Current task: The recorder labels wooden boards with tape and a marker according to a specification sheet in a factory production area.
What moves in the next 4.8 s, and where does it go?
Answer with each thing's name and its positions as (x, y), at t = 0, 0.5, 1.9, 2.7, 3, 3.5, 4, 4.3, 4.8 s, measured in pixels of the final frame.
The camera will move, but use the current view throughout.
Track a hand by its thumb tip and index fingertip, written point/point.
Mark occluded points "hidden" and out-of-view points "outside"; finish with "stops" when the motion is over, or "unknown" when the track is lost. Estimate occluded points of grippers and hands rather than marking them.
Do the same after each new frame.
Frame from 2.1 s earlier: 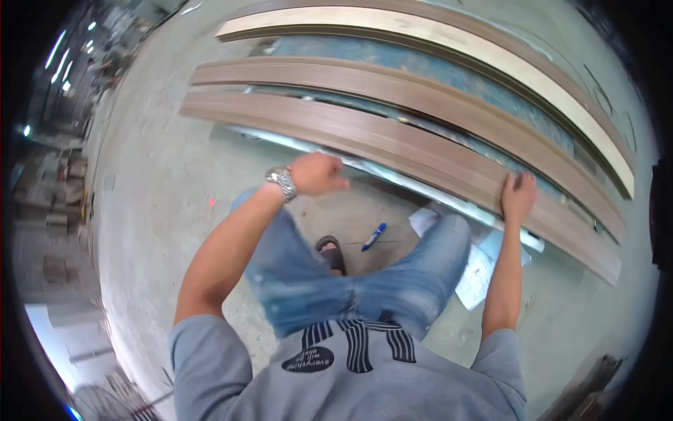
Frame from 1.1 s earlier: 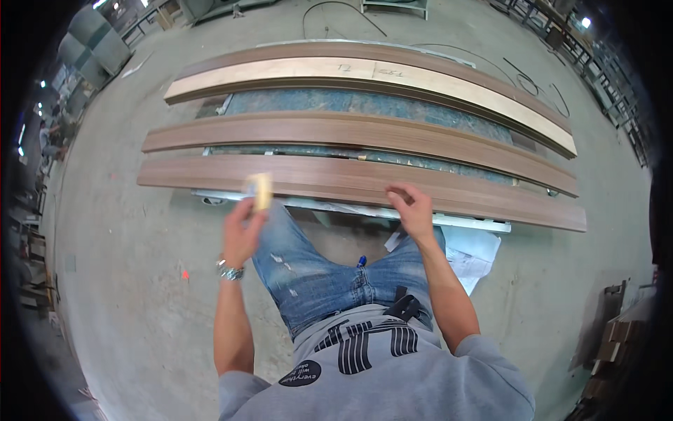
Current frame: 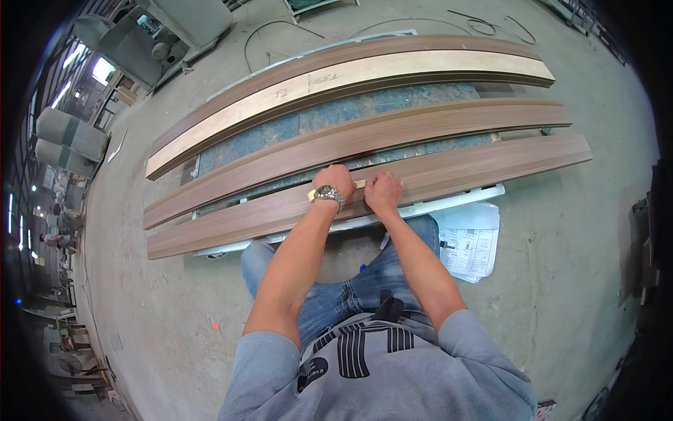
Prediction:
roll of masking tape: (317, 195) (319, 196) hidden hidden (316, 208) (327, 199) (316, 201) (335, 196) hidden
left hand: (355, 186)/(342, 181) (355, 186)/(345, 182) (356, 180)/(346, 179) (352, 191)/(345, 190) (319, 205)/(312, 205) (319, 199)/(318, 194) (308, 204)/(306, 197) (338, 211)/(333, 199) (337, 147)/(318, 141)
right hand: (370, 180)/(376, 181) (371, 183)/(377, 183) (350, 204)/(355, 185) (350, 210)/(352, 187) (371, 196)/(378, 176) (356, 205)/(363, 185) (367, 203)/(368, 188) (351, 196)/(350, 182) (353, 141)/(357, 144)

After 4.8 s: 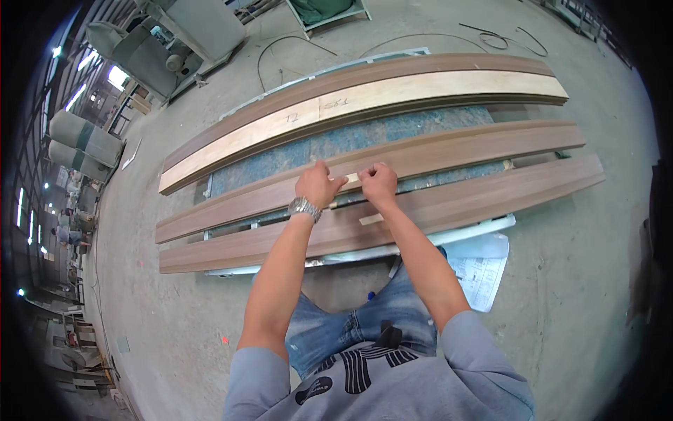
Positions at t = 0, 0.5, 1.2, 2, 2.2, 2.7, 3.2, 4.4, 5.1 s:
roll of masking tape: hidden hidden (319, 174) (321, 177) (322, 176) (328, 179) (301, 196) (272, 239) (272, 239)
blue marker: (370, 297) (370, 297) (370, 297) (370, 297) (370, 297) (370, 297) (370, 297) (370, 258) (389, 219)
strip of masking tape: (351, 178) (362, 165) (360, 167) hidden hidden hidden (364, 167) stops
left hand: (344, 180)/(325, 173) (352, 168)/(341, 160) (354, 169)/(343, 162) (349, 158)/(347, 161) (353, 159)/(349, 161) (356, 159)/(353, 162) (309, 194)/(301, 193) (365, 264)/(363, 255) (331, 222)/(327, 221)
right hand: (361, 173)/(365, 176) (369, 165)/(374, 163) (372, 164)/(376, 163) (362, 183)/(362, 165) (357, 183)/(358, 166) (357, 189)/(357, 169) (363, 183)/(369, 164) (371, 276)/(371, 267) (382, 216)/(387, 213)

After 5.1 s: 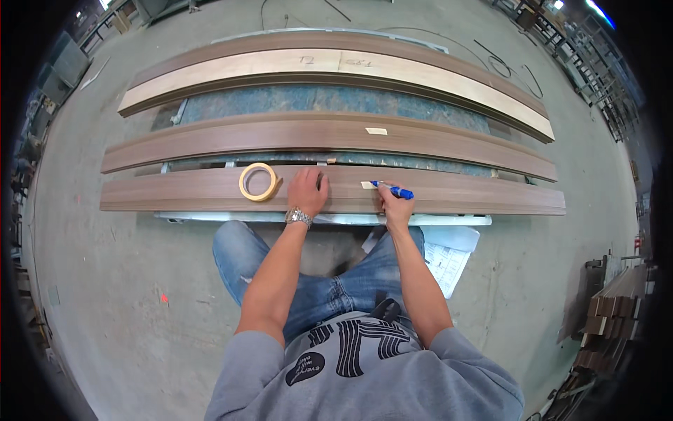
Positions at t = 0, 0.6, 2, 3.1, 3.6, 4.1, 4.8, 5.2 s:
blue marker: (392, 189) (381, 192) (386, 194) (396, 195) (396, 194) (399, 196) (417, 165) (392, 137)
right hand: (381, 185)/(384, 183) (370, 188)/(374, 186) (374, 188)/(378, 187) (382, 188)/(387, 188) (383, 188)/(387, 188) (386, 189)/(389, 189) (401, 157)/(404, 155) (379, 133)/(381, 135)

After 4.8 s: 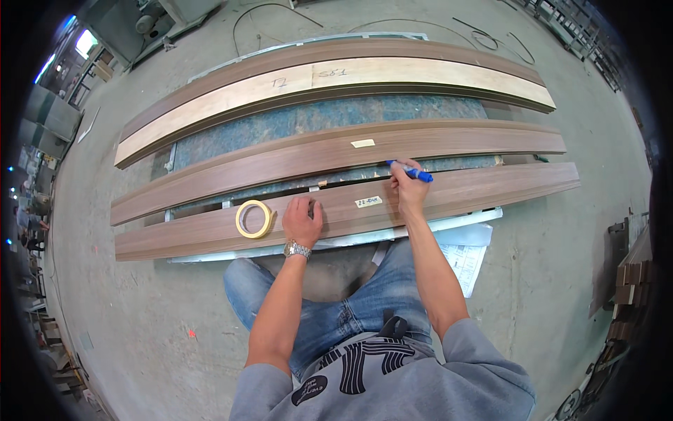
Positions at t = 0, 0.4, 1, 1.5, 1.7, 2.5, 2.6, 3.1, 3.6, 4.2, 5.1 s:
blue marker: (411, 172) (382, 145) (379, 146) (380, 146) (379, 146) (377, 145) (378, 146) (376, 146) (377, 146) (380, 146) (390, 147)
right hand: (394, 165)/(397, 162) (368, 143)/(371, 143) (365, 144)/(370, 145) (365, 145)/(370, 144) (363, 144)/(369, 143) (362, 144)/(367, 143) (362, 144)/(367, 143) (362, 144)/(367, 143) (364, 144)/(368, 142) (365, 144)/(371, 144) (374, 143)/(376, 142)

